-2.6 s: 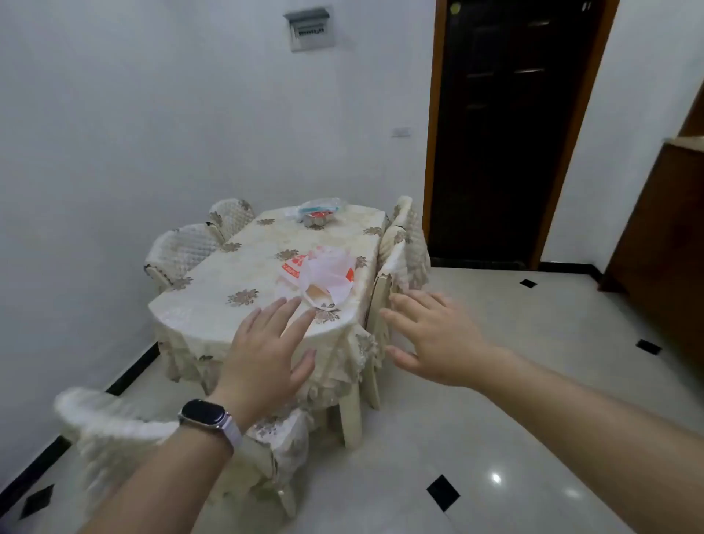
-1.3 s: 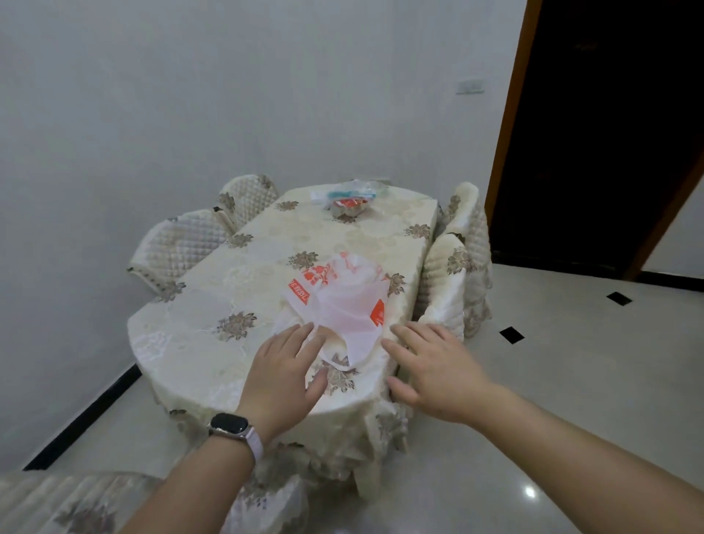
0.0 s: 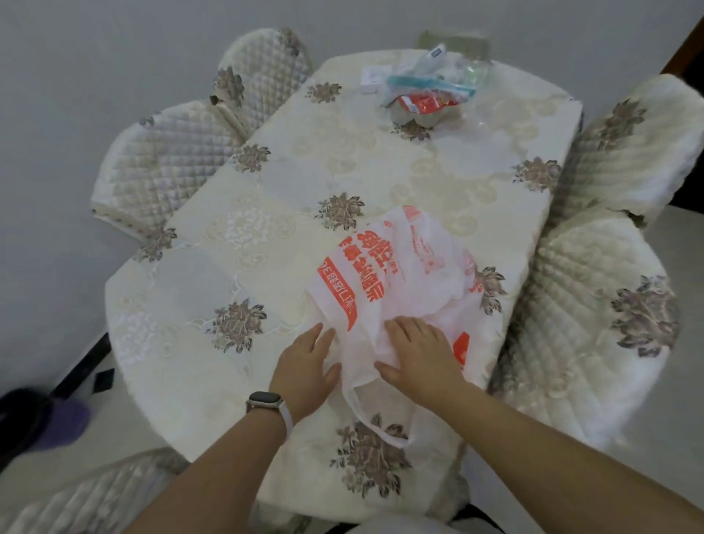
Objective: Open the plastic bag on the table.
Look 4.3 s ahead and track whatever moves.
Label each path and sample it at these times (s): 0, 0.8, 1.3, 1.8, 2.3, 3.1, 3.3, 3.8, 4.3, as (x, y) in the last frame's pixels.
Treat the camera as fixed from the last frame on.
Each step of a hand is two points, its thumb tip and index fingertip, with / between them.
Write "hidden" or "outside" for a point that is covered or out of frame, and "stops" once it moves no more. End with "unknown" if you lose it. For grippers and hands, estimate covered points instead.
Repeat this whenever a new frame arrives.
white plastic bag with red print: (396, 292) (424, 309) (422, 375) (400, 377) (373, 400) (347, 383) (362, 394) (388, 395) (404, 377)
left hand: (337, 365)/(330, 330) (376, 312)/(360, 274) (356, 302)/(365, 293) (325, 309)/(304, 325) (321, 329)/(297, 322) (270, 309)/(261, 318) (275, 343)/(268, 334) (304, 346)/(292, 357) (334, 310)/(322, 322)
right hand: (376, 364)/(388, 326) (458, 306)/(440, 309) (502, 321)/(506, 323) (486, 275)/(497, 259) (383, 333)/(385, 303) (409, 313)/(408, 317) (397, 342)/(424, 345) (409, 355)/(416, 323) (312, 461)/(325, 443)

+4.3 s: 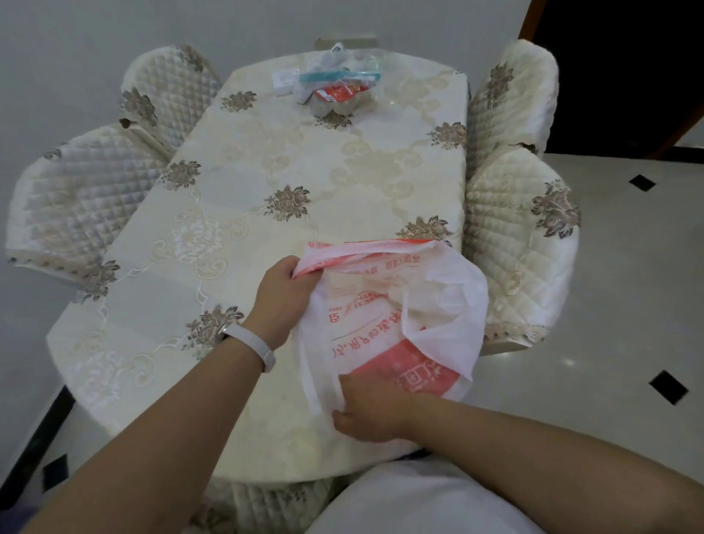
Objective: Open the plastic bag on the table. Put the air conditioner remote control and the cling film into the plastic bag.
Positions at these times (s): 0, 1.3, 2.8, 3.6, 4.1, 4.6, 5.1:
white plastic bag with red print: (391, 325) (372, 336) hidden hidden hidden hidden hidden
left hand: (316, 268)/(309, 280) (318, 296)/(307, 264) outside outside outside outside outside
right hand: (333, 413)/(339, 398) (407, 335)/(402, 306) outside outside outside outside outside

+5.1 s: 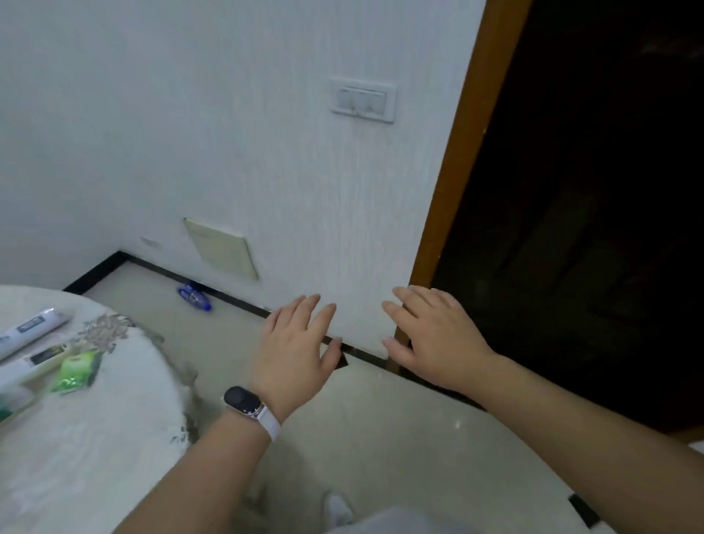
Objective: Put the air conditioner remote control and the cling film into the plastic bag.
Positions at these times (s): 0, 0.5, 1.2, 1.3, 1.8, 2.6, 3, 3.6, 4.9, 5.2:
white air conditioner remote: (31, 366) (31, 366) (31, 366) (31, 366) (31, 366) (31, 366) (4, 382) outside (230, 392) (244, 445)
roll of cling film: (24, 335) (24, 335) (24, 335) (24, 335) (24, 335) (24, 335) outside outside (101, 422) (118, 499)
left hand: (333, 341)/(325, 312) (177, 315)/(163, 300) (98, 297)/(68, 298) (86, 307)/(51, 307) (54, 336)/(22, 349) (25, 343)/outside (24, 347)/outside (9, 348)/outside (241, 372)/(228, 401) (256, 415)/(240, 459)
right hand: (386, 339)/(388, 307) (233, 290)/(233, 271) (153, 241)/(145, 240) (139, 240)/(132, 241) (65, 262)/(43, 265) (5, 334)/outside (2, 342)/outside outside (130, 403)/(97, 423) (148, 465)/(114, 500)

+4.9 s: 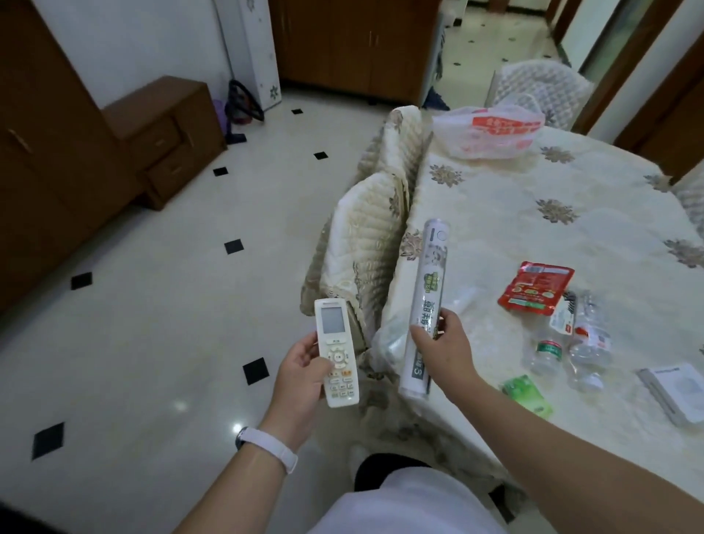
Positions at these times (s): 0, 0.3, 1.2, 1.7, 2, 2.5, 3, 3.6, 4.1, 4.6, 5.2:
white air conditioner remote: (337, 352) (311, 316) (148, 220) (159, 167) (189, 125) (264, 84) (310, 60) (375, 56) (447, 64) (475, 92) (492, 115)
roll of cling film: (425, 308) (380, 276) (198, 169) (210, 127) (245, 102) (318, 76) (352, 49) (407, 53) (466, 75) (462, 111) (469, 120)
left hand: (329, 366)/(329, 331) (303, 329)/(305, 295) (138, 214)/(134, 200) (150, 159)/(149, 149) (187, 118)/(184, 107) (262, 75)/(262, 66) (305, 51)/(308, 45) (370, 46)/(378, 41) (444, 53)/(454, 50) (474, 79)/(484, 80) (492, 101)/(502, 105)
right hand: (414, 325)/(429, 310) (372, 289)/(383, 274) (185, 186)/(191, 169) (193, 144)/(198, 130) (232, 111)/(239, 102) (304, 83)/(312, 75) (337, 50)/(347, 46) (390, 51)/(402, 49) (451, 68)/(465, 69) (459, 97)/(463, 107) (478, 110)/(475, 116)

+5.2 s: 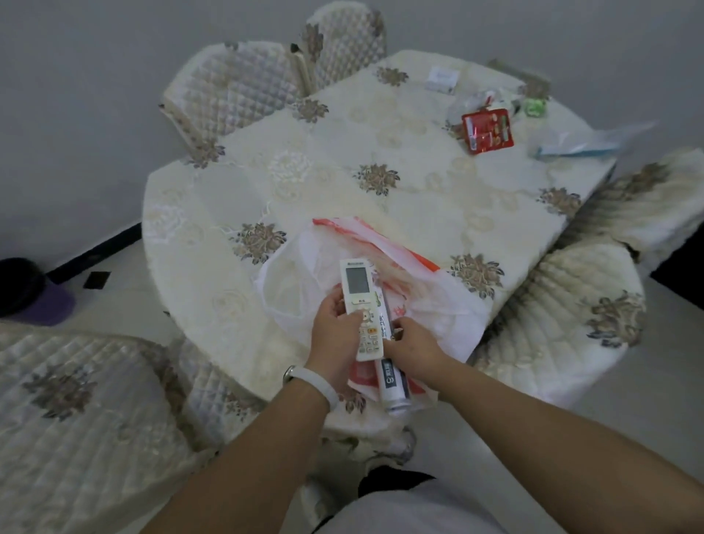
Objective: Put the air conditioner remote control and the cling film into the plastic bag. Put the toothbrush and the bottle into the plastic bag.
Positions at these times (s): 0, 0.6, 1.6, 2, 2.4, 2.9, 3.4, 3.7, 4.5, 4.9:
white air conditioner remote: (361, 308) (345, 311) (341, 313) (341, 313) hidden hidden hidden hidden hidden hidden
roll of cling film: (386, 344) (378, 321) (377, 301) (377, 301) (377, 301) hidden hidden hidden hidden hidden
left hand: (359, 315)/(353, 291) (349, 310)/(351, 290) (405, 383)/(416, 344) (535, 407)/(550, 369) outside outside outside outside outside outside
right hand: (370, 340)/(385, 332) (369, 325)/(381, 315) (447, 373)/(465, 346) (584, 415)/(584, 384) outside outside outside outside outside outside

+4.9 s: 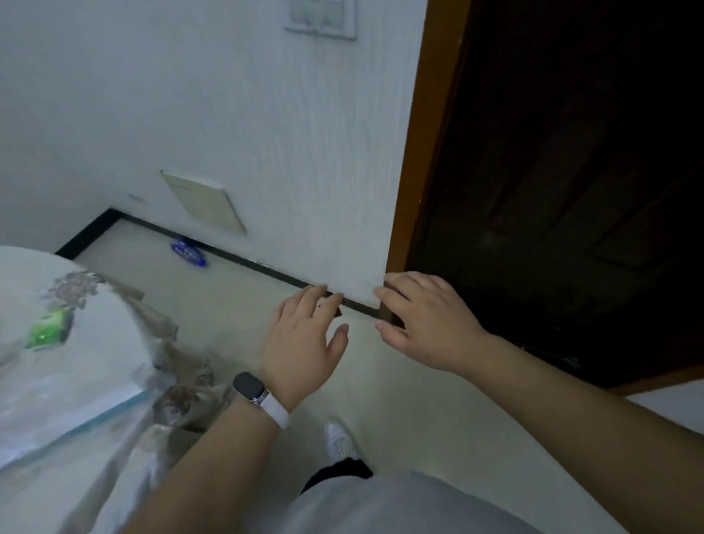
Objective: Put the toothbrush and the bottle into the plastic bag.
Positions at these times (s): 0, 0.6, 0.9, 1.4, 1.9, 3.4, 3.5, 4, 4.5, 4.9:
teal toothbrush in clear wrapper: (68, 427) (68, 427) (68, 427) (68, 427) (68, 427) outside outside outside (179, 402) (377, 409)
clear bottle with green neck label: outside outside outside outside outside outside outside outside (67, 374) (245, 400)
left hand: (340, 326)/(334, 298) (215, 226)/(204, 211) (179, 203)/(164, 198) (98, 247)/(74, 252) (7, 336)/outside (15, 408)/(12, 412) (6, 404)/(2, 410) outside/(6, 415) (174, 390)/(171, 393) (363, 405)/(365, 414)
right hand: (378, 321)/(378, 293) (246, 208)/(248, 197) (193, 177)/(187, 170) (106, 203)/(98, 206) outside outside outside outside (65, 386)/(23, 421) (260, 407)/(213, 468)

